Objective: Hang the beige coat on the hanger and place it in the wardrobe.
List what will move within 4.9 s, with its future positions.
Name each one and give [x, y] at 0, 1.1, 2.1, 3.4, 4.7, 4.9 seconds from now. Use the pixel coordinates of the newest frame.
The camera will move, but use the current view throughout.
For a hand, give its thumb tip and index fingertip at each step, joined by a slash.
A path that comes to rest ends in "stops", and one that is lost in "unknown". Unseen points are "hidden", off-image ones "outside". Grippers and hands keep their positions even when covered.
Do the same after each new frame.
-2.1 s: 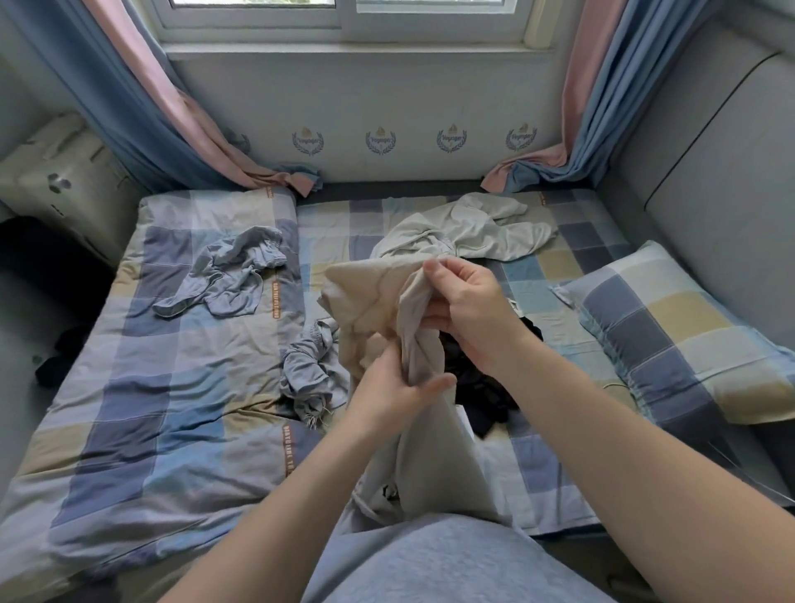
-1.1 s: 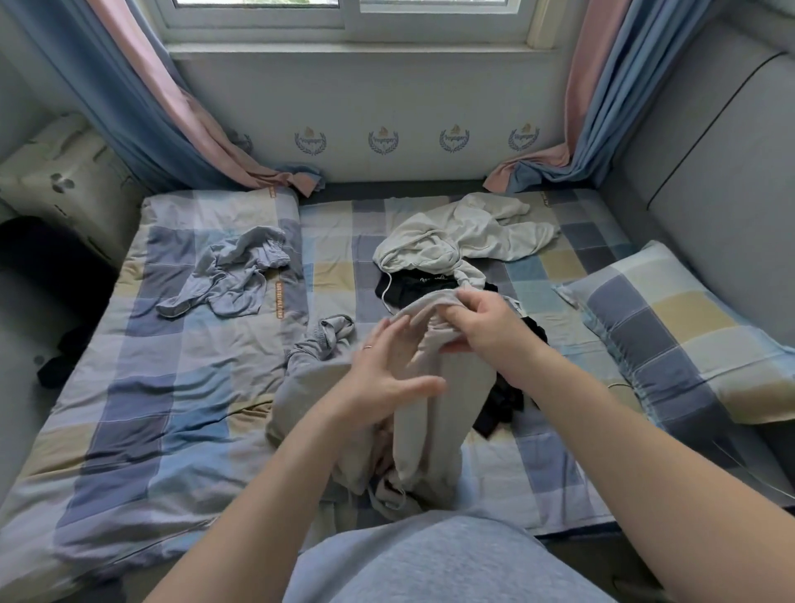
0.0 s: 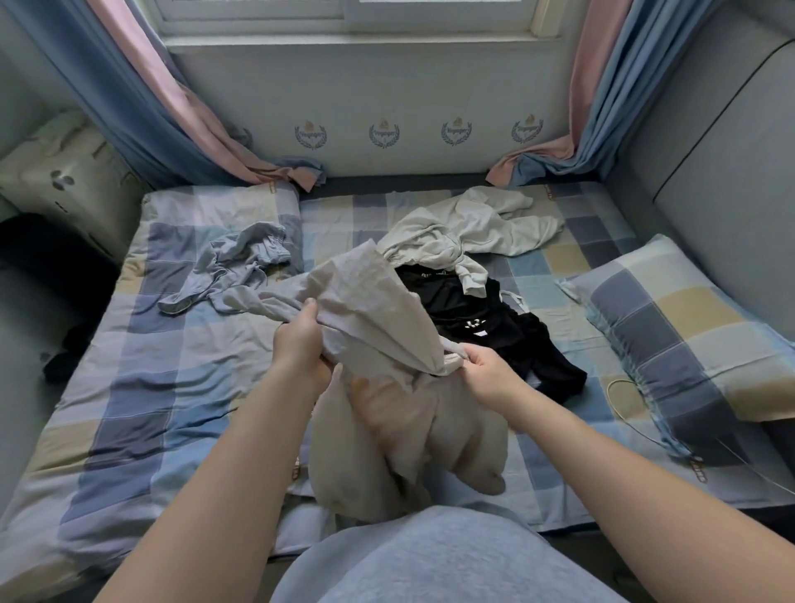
beige zip-up coat: [388, 379] [393, 373] [459, 356] [415, 409] [428, 406] [430, 405]
left hand: [318, 299]/[327, 304] [359, 303]/[370, 309] [462, 387]/[451, 361] [355, 319]/[374, 320] [363, 342]/[370, 351] [335, 327]/[349, 323]
right hand: [453, 363]/[444, 372] [416, 436]/[428, 414] [477, 209]/[464, 211] [484, 347]/[468, 343] [523, 315]/[522, 318] [530, 316]/[533, 322]

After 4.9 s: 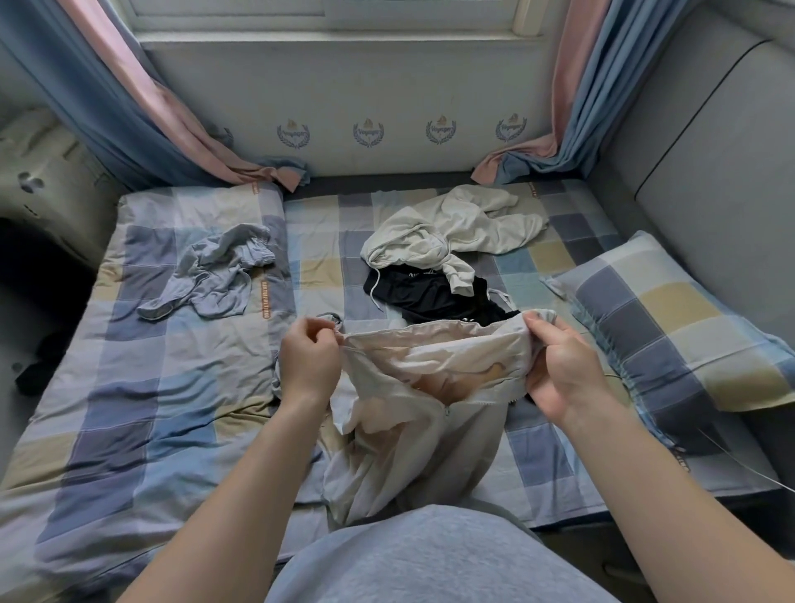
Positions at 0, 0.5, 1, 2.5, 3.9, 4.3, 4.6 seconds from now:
beige zip-up coat: [420, 410] [421, 410] [424, 404] [525, 549] hidden hidden hidden
left hand: [321, 334]/[335, 329] [308, 349]/[325, 343] [307, 393]/[312, 383] [497, 512]/[486, 497] unknown
right hand: [517, 317]/[521, 324] [514, 316]/[511, 320] [520, 300]/[522, 307] outside unknown

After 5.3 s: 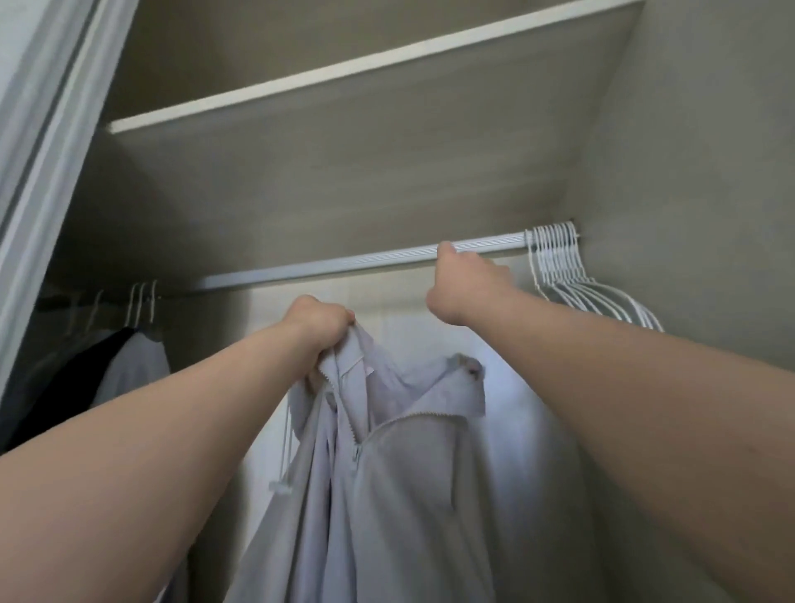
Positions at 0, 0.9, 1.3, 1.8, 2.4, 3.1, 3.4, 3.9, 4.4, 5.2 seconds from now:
beige zip-up coat: [379, 479] [369, 485] [331, 542] outside outside hidden hidden hidden hidden hidden
white wire hanger: hidden [533, 319] [471, 381] outside outside hidden hidden hidden hidden hidden
left hand: [354, 315]/[341, 321] [361, 336]/[354, 342] [343, 377]/[332, 386] [307, 441]/[287, 442] [329, 508]/[313, 506] outside unknown
right hand: [446, 287]/[446, 263] [537, 267]/[537, 258] [485, 367]/[491, 369] [433, 524]/[411, 545] [376, 601]/outside unknown

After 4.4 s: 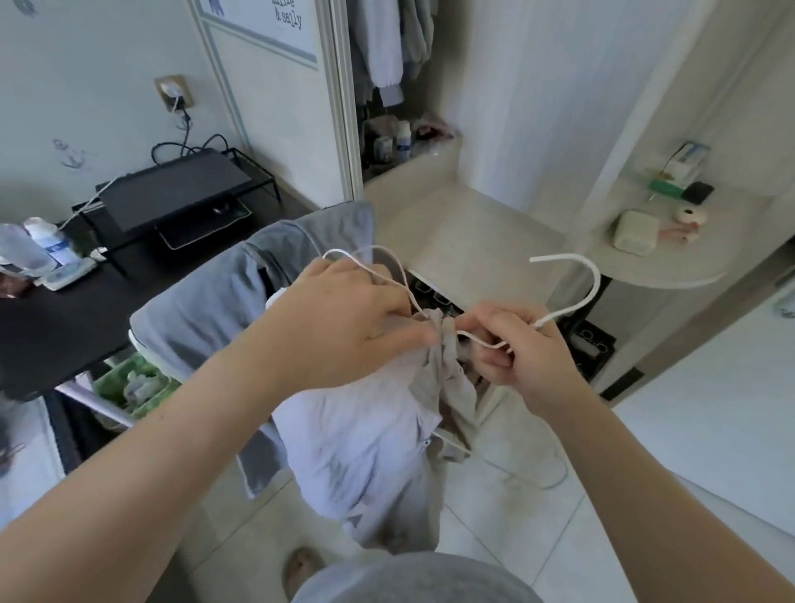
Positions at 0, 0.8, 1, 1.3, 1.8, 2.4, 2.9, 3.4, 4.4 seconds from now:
beige zip-up coat: [373, 429] [372, 490] [367, 494] [363, 486] [343, 484] [353, 487] [354, 478] [379, 466] [386, 448]
white wire hanger: [460, 373] [397, 357] [390, 355] [379, 357] [333, 372] [352, 412] [378, 396] [394, 386] [388, 371]
left hand: [440, 327]/[404, 331] [354, 362]/[345, 407] [354, 364]/[344, 408] [345, 376]/[334, 419] [294, 383]/[294, 413] [316, 424]/[316, 453] [315, 405]/[321, 406] [258, 377]/[267, 380] [276, 366]/[293, 353]
right hand: [475, 312]/[454, 332] [444, 384]/[432, 364] [384, 444]/[379, 416] [377, 436]/[380, 434] [414, 460]/[440, 469] [437, 404]/[440, 404] [406, 424]/[386, 391] [402, 369]/[417, 400] [379, 359]/[387, 394]

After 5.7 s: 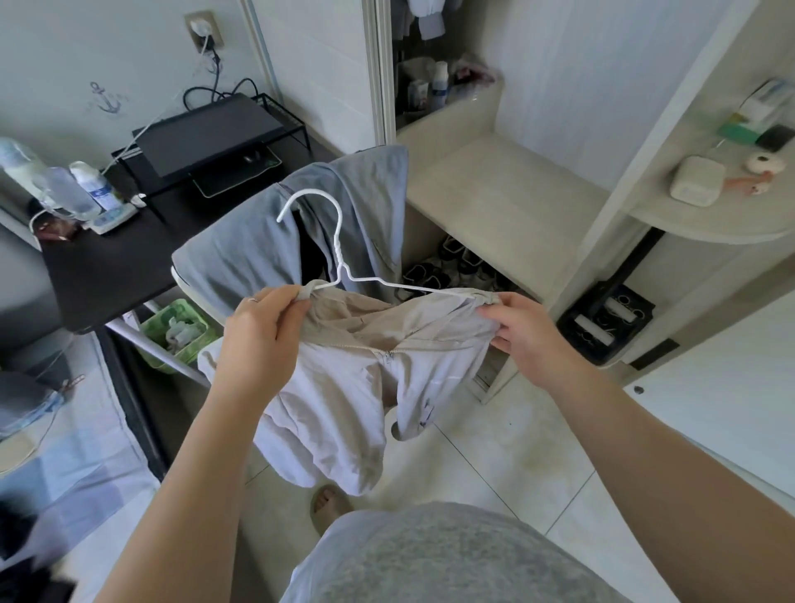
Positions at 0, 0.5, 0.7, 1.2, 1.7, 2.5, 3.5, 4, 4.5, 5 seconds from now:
beige zip-up coat: [366, 373] [366, 386] [379, 398] [406, 399] [405, 337] [361, 355] [364, 359] [378, 356] [384, 358] [411, 377]
white wire hanger: [350, 292] [371, 314] [389, 330] [400, 302] [345, 260] [310, 274] [334, 253] [357, 254] [384, 246] [413, 269]
left hand: [299, 300]/[306, 316] [326, 324]/[332, 334] [347, 337]/[353, 344] [364, 321]/[377, 326] [301, 287]/[313, 308] [252, 293]/[264, 310] [286, 264]/[274, 296] [306, 265]/[285, 299] [361, 277]/[331, 278] [345, 262]/[349, 273]
right hand: [475, 310]/[474, 303] [490, 298]/[488, 282] [468, 292]/[461, 276] [407, 302]/[409, 286] [493, 289]/[502, 229] [521, 221]/[511, 229] [480, 267]/[477, 277] [463, 234]/[454, 243] [412, 241]/[415, 263] [428, 269]/[424, 291]

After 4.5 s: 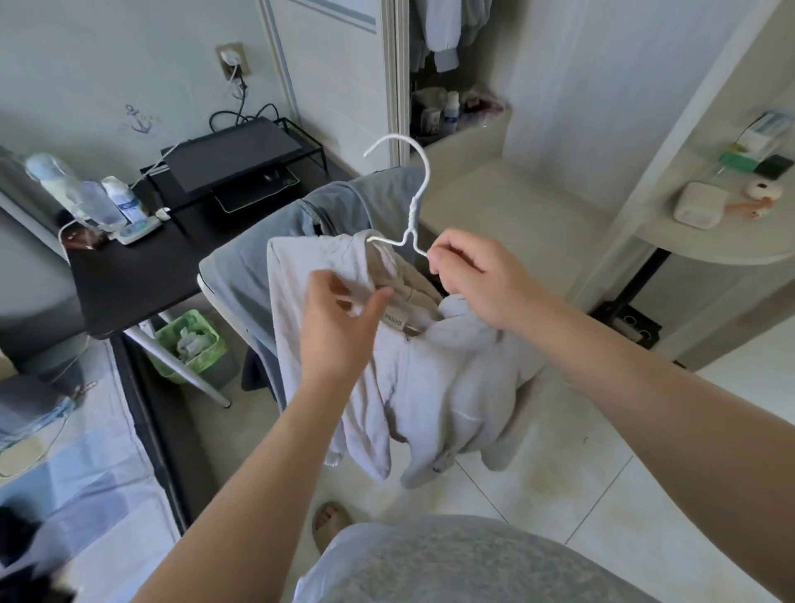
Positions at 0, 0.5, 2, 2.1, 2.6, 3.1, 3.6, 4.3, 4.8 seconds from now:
beige zip-up coat: [404, 361] [428, 380] [518, 210] [525, 160] outside outside outside outside outside
white wire hanger: [407, 255] [432, 278] [575, 41] outside outside outside outside outside outside
left hand: [383, 285]/[354, 285] [368, 270]/[373, 281] [494, 130]/[504, 123] [508, 98]/[517, 96] outside outside outside outside outside
right hand: [433, 251]/[435, 272] [446, 278]/[442, 298] [626, 111]/[608, 110] [637, 44]/[608, 53] outside outside outside outside outside

